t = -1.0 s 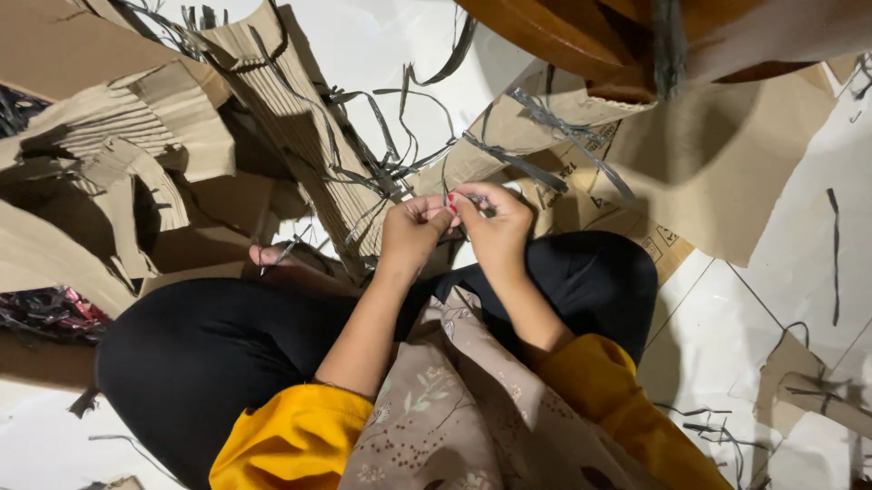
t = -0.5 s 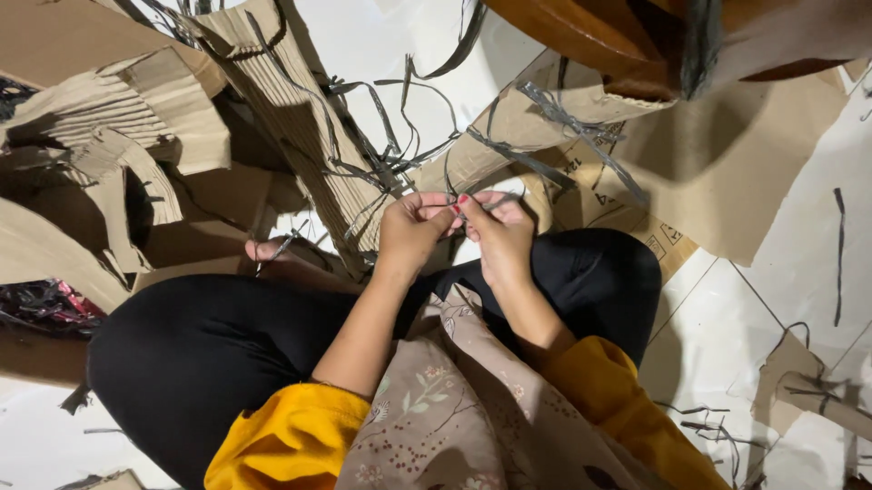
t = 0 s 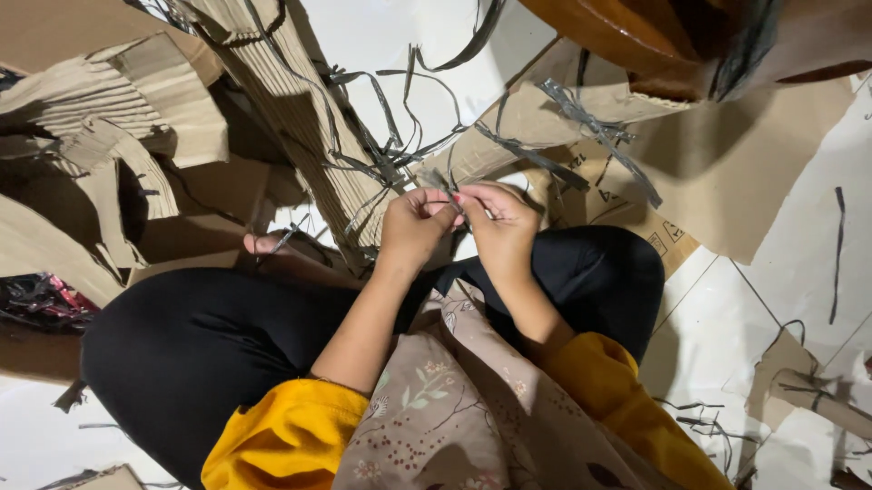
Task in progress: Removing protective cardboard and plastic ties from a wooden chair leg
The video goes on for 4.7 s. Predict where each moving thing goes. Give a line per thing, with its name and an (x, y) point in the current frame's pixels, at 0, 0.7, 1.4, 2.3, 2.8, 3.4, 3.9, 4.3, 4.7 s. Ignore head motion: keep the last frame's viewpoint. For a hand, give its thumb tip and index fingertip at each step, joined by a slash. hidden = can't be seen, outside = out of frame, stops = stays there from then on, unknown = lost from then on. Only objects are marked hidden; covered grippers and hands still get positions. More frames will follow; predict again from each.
thin black plastic tie: (452, 193) (457, 197) (457, 200) (457, 196) (461, 178) (467, 174) (466, 177) stops
left hand: (456, 209)/(456, 198) (457, 207)/(454, 197) (452, 211)/(450, 195) (438, 180)/(440, 199) (423, 131)/(440, 146) (420, 142)/(434, 145) (463, 141)/(461, 158) (442, 189)/(437, 185) (464, 184)/(443, 169)
right hand: (463, 196)/(465, 186) (459, 217)/(470, 195) (475, 206)/(454, 200) (470, 209)/(475, 204) (493, 205)/(481, 197) (498, 186)/(483, 183) (492, 208)/(472, 206) (488, 213)/(468, 209) (481, 211)/(465, 206)

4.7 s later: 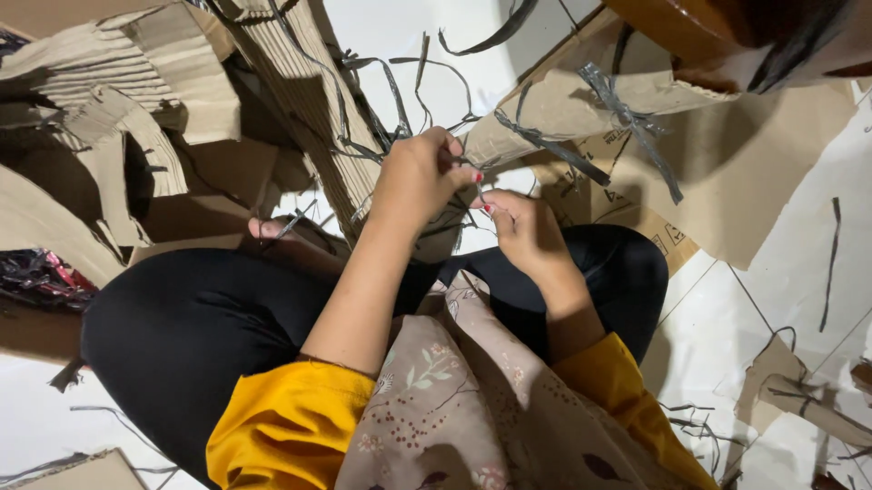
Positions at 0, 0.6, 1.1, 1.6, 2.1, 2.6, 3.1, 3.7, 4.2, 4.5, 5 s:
left hand: (477, 177)/(456, 161) (462, 141)/(458, 150) (457, 148)/(454, 155) (470, 175)/(474, 175) (467, 169)/(460, 167) (471, 172)/(463, 165) (466, 172)/(467, 167) (465, 179)/(467, 177) (463, 177)/(461, 178) (464, 176)/(464, 169) (464, 178)/(463, 178)
right hand: (492, 206)/(475, 199) (496, 214)/(479, 210) (492, 209)/(477, 205) (483, 213)/(467, 211) (491, 188)/(486, 185) (476, 177)/(471, 175) (463, 184)/(475, 177) (474, 179)/(477, 170) (479, 176)/(502, 172) stops

